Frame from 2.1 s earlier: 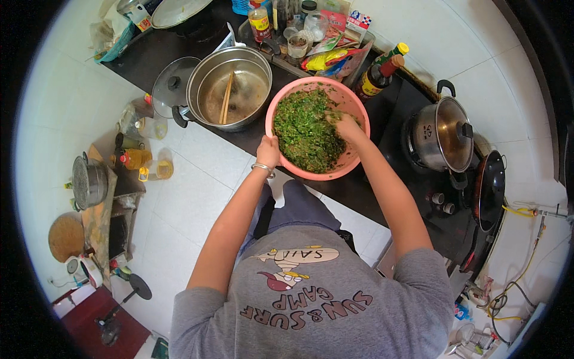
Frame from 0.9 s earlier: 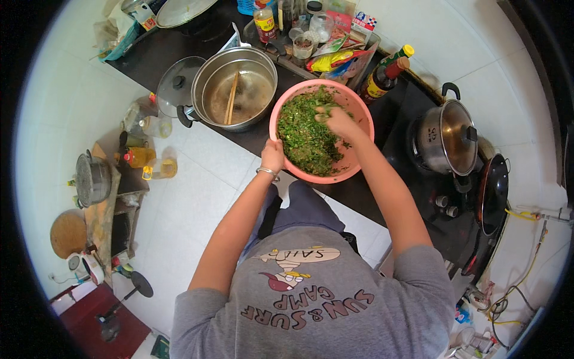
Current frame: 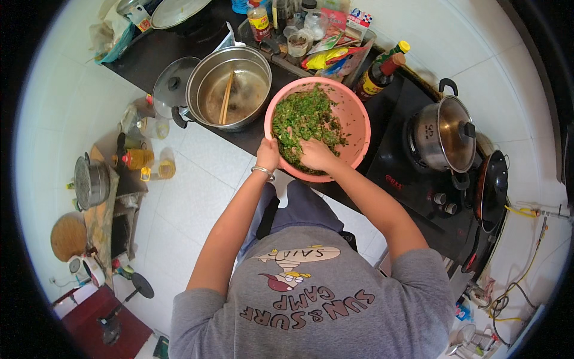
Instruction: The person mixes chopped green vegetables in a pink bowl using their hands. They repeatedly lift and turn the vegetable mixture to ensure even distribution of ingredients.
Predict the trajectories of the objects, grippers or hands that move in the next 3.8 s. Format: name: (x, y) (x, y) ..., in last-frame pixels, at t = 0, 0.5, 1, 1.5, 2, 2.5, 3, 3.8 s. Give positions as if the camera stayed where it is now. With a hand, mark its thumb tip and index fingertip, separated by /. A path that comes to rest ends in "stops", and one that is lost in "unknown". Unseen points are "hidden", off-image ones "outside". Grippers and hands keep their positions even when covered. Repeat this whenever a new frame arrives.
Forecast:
right hand: (302, 153)/(302, 144) (320, 130)/(319, 121) (331, 132)/(327, 137) (292, 130)/(298, 123) (320, 139)/(325, 141) (323, 124)/(316, 123) (328, 92)/(331, 97) (312, 132)/(323, 130)

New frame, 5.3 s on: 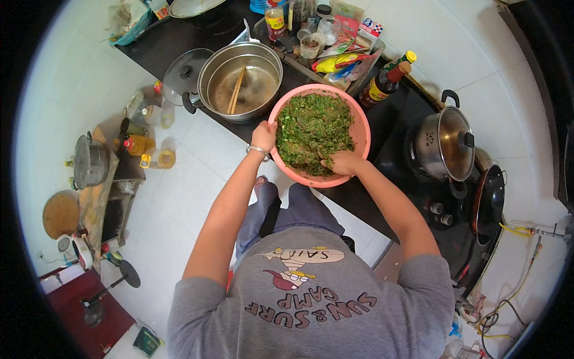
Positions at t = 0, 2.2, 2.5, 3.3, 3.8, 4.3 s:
left hand: (275, 123)/(269, 131) (274, 161)/(278, 144) (270, 150)/(276, 138) (309, 157)/(301, 144) (302, 147)/(301, 138) (270, 146)/(270, 148)
right hand: (320, 160)/(321, 152) (285, 163)/(287, 160) (319, 171)/(318, 168) (322, 147)/(313, 140) (314, 131)/(312, 125) (283, 106)/(287, 105)

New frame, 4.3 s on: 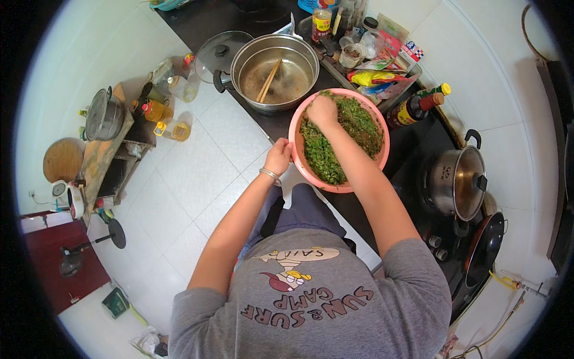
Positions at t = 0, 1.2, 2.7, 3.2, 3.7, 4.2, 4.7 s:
left hand: (289, 144)/(290, 146) (308, 117)/(308, 105) (286, 151)/(293, 149) (293, 155)/(297, 155) (308, 175)/(297, 139) (316, 166)/(315, 143) (292, 136)/(291, 131)
right hand: (310, 108)/(314, 108) (332, 145)/(333, 142) (316, 164)/(313, 158) (330, 132)/(330, 125) (320, 131)/(315, 117) (328, 134)/(321, 119) (334, 122)/(329, 107)

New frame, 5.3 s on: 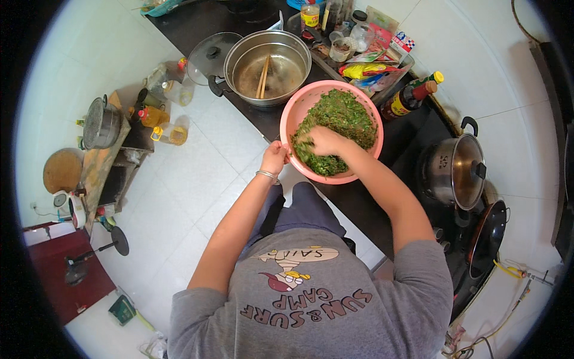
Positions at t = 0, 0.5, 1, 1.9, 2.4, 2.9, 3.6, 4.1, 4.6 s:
right hand: (308, 149)/(303, 144) (329, 152)/(323, 146) (324, 111)/(326, 109) (346, 114)/(350, 109) (315, 119)/(316, 114) (325, 170)/(317, 164) (312, 98)/(316, 99) (326, 160)/(312, 151) (318, 125)/(317, 119)

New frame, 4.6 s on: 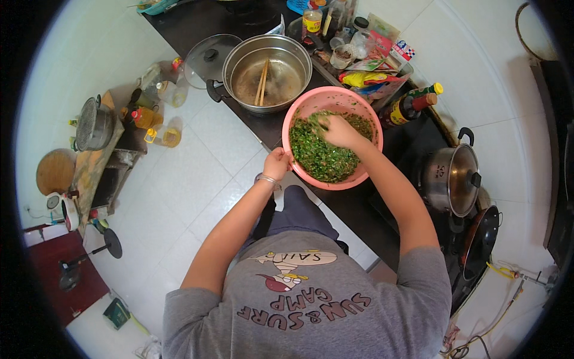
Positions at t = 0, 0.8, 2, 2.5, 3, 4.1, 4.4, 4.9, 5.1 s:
right hand: (317, 133)/(316, 128) (346, 170)/(332, 162) (327, 156)/(321, 158) (314, 153)/(311, 146) (318, 130)/(319, 124) (340, 117)/(342, 117) (312, 133)/(313, 131) (329, 151)/(325, 146) (315, 121)/(318, 124)

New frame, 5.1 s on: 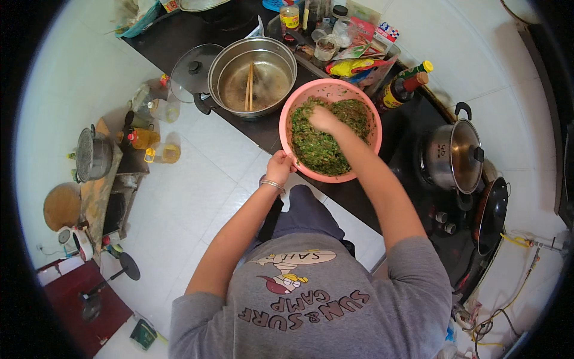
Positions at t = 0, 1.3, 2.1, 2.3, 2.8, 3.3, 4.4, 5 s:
chopped green vegetable mixture: (327, 136) (319, 135) (319, 135) (318, 138) (322, 139) (321, 143) (320, 138) (316, 140)
left hand: (289, 154)/(291, 158) (288, 156)/(290, 160) (288, 156)/(290, 159) (290, 156)/(291, 159) (288, 154)/(289, 157) (287, 152)/(285, 142) stops
right hand: (302, 118)/(305, 120) (315, 124)/(317, 118) (334, 99)/(336, 105) (307, 105)/(310, 107) (326, 162)/(320, 155) (349, 131)/(354, 136) (328, 154)/(321, 145) (314, 118)/(312, 115)

